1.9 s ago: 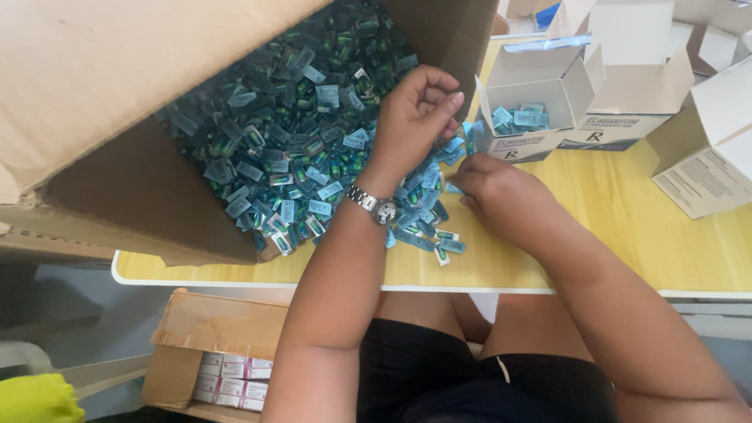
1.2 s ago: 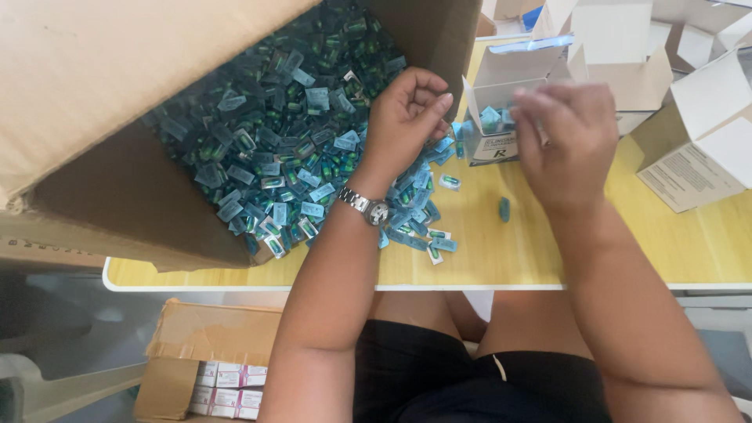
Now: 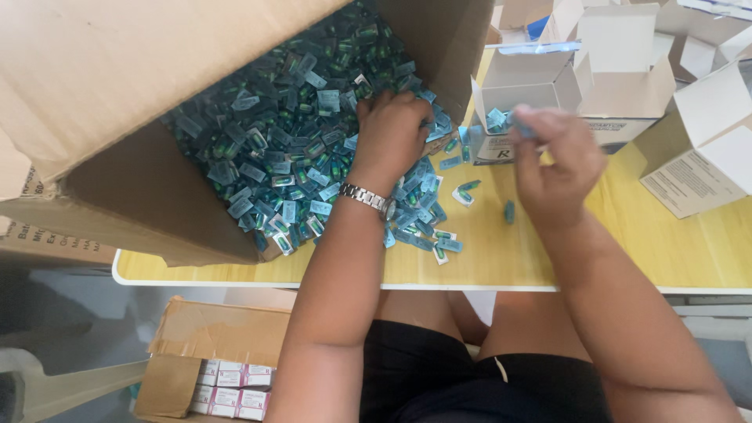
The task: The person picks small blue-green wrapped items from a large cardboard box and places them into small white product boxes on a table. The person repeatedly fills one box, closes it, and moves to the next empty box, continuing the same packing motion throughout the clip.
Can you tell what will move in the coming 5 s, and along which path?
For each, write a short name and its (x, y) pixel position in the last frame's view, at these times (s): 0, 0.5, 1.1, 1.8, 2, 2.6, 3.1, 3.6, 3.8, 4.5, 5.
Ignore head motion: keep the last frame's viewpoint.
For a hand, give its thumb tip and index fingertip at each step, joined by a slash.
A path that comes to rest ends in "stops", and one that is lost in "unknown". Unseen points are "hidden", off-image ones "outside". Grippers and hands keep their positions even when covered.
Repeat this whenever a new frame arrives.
blue-green blister capsule: (523, 127) (540, 104) (540, 104) (540, 104) hidden hidden hidden hidden hidden hidden hidden
blue-green blister capsule: hidden hidden (479, 137) (522, 114) hidden hidden hidden hidden hidden hidden hidden
blue-green blister capsule: hidden hidden hidden hidden hidden hidden (473, 143) (475, 140) (472, 142) (508, 118) (526, 103)
left hand: (423, 133)/(427, 124) (438, 149)/(437, 125) (476, 150)/(477, 133) (469, 121)/(466, 114) (436, 124)/(442, 89) (454, 116)/(452, 101) (456, 128)/(458, 110) (419, 128)/(417, 127) (442, 132)/(439, 128) (467, 138)/(463, 135) (463, 138)/(467, 128)
right hand: (517, 125)/(521, 110) (502, 138)/(499, 131) (475, 164)/(481, 121) (508, 135)/(520, 117) (523, 128)/(524, 106) (503, 139)/(502, 132) (485, 154)/(486, 137) (481, 154)/(487, 137) (478, 159)/(483, 141) (511, 134)/(522, 117) (526, 121)/(540, 95)

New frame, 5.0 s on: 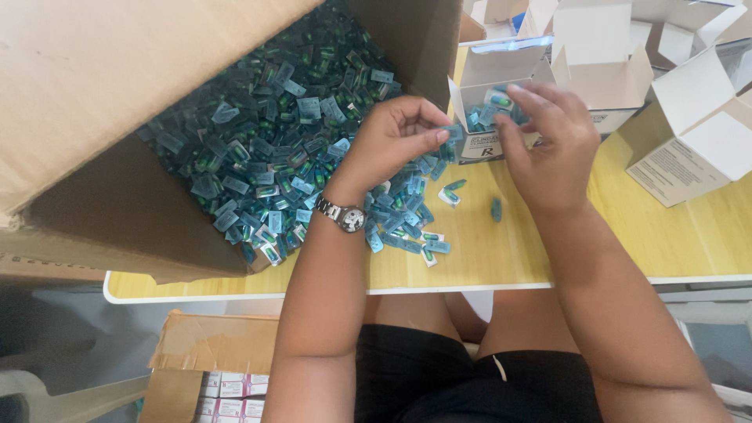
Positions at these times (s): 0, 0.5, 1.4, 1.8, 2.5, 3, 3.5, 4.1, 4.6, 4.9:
blue-green blister capsule: hidden hidden hidden hidden (434, 163) (507, 100) (499, 105) stops
left hand: (443, 137)/(445, 127) (404, 143)/(412, 109) (437, 166)/(437, 151) (413, 177)/(424, 157) (442, 183)/(438, 163) (419, 161)/(423, 131) (432, 181)/(434, 166) (431, 171)/(427, 158) (425, 174)/(424, 163) (423, 174)/(426, 165)
right hand: (501, 117)/(512, 91) (465, 159)/(464, 146) (467, 152)/(475, 142) (493, 129)/(497, 112) (440, 173)/(444, 161) (514, 106)/(519, 100) (510, 120)/(510, 119) (453, 168)/(449, 156) (444, 185)/(447, 172) (450, 203)/(449, 181)

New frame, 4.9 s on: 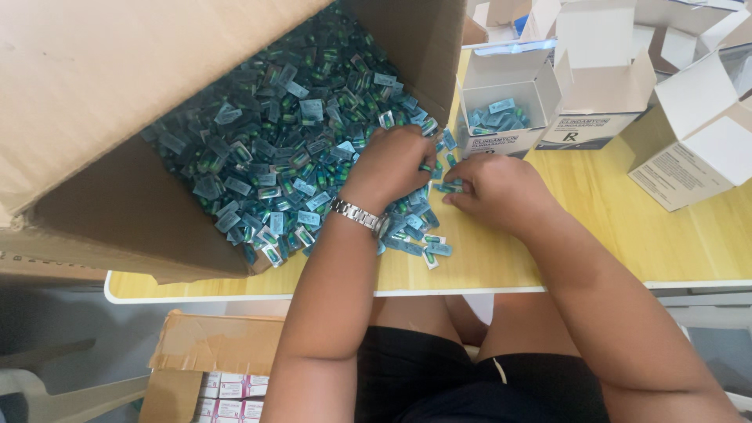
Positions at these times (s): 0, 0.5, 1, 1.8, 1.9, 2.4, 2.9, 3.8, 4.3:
blue-green blister capsule: hidden (432, 164) (455, 173) (525, 83) hidden hidden hidden hidden hidden
left hand: (424, 175)/(427, 166) (425, 171)/(426, 161) (449, 183)/(451, 170) (411, 136)/(412, 106) (407, 138)/(409, 101) (408, 139)/(415, 126) (443, 151)/(444, 127) (423, 171)/(429, 154) (435, 158)/(425, 152)
right hand: (450, 204)/(450, 181) (452, 177)/(456, 170) (484, 139)/(490, 119) (521, 101)/(522, 90) (504, 117)/(514, 96) (476, 145)/(476, 141) (450, 179)/(446, 144) (486, 127)/(490, 122) (447, 175)/(464, 131)

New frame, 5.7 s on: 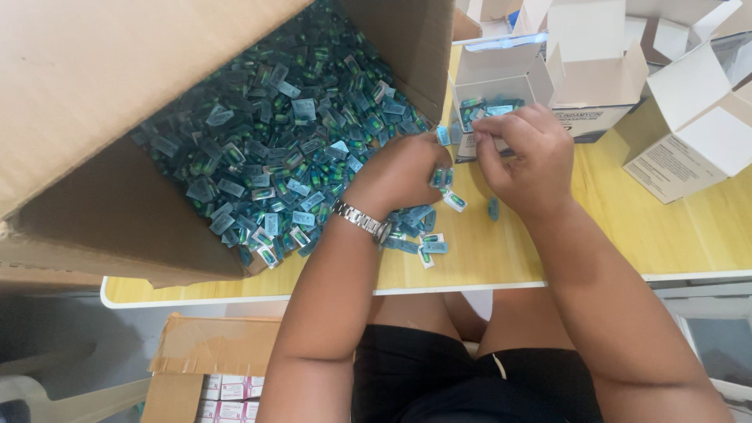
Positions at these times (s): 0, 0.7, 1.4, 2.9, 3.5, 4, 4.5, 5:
blue-green blister capsule: hidden hidden hidden hidden hidden (449, 144) (453, 142) (523, 96)
blue-green blister capsule: hidden hidden hidden hidden hidden (426, 159) (432, 153) (438, 142)
left hand: (433, 193)/(444, 170) (437, 199)/(448, 185) (439, 164)/(445, 156) (407, 143)/(401, 109) (395, 121)/(398, 112) (433, 141)/(439, 135) (435, 134)/(440, 130) (435, 115)/(443, 125)
right hand: (484, 132)/(482, 128) (476, 141)/(472, 138) (451, 173)/(452, 134) (521, 114)/(507, 100) (484, 138)/(480, 128) (448, 165)/(453, 129) (458, 156)/(462, 137) (524, 100)/(531, 91)

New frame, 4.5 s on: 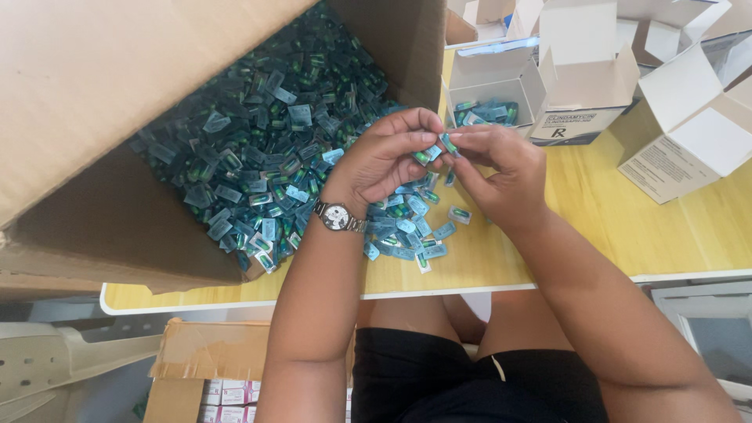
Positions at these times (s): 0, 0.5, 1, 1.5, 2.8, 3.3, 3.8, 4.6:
blue-green blister capsule: (448, 143) (516, 97) hidden hidden hidden hidden hidden hidden
blue-green blister capsule: hidden hidden hidden hidden hidden hidden (417, 122) (440, 140)
left hand: (430, 135)/(435, 131) (430, 117)/(438, 126) (440, 119)/(448, 129) (442, 136)/(459, 136) (432, 146)/(453, 113) (417, 112)/(419, 99) (415, 121)/(427, 104) (431, 144)/(438, 123)
right hand: (453, 157)/(457, 138) (517, 101)/(524, 92) (440, 165)/(438, 133) (454, 153)/(452, 131) (462, 150)/(471, 142) (490, 123)/(506, 91) (435, 199)/(427, 187) (455, 153)/(455, 130)

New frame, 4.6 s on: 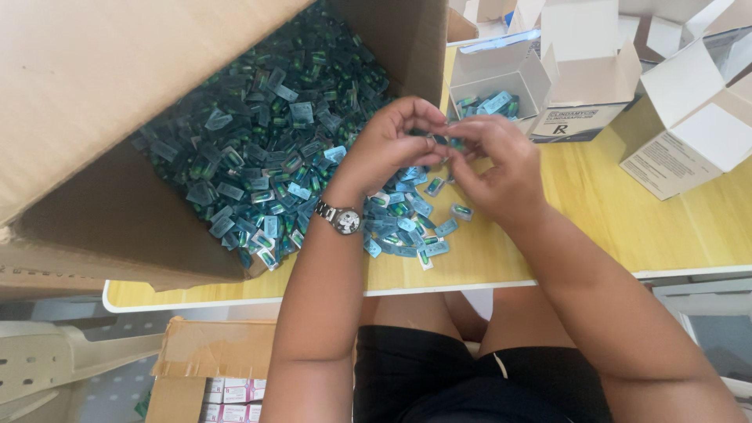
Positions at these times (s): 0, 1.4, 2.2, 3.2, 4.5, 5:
left hand: (433, 142)/(440, 122) (415, 161)/(413, 146) (424, 148)/(416, 132) (450, 148)/(452, 102) (383, 108)/(379, 93) (382, 102)/(378, 89)
right hand: (457, 151)/(457, 129) (427, 165)/(423, 143) (508, 104)/(516, 77) (450, 152)/(448, 136) (451, 161)/(441, 153) (353, 381)/(331, 400)

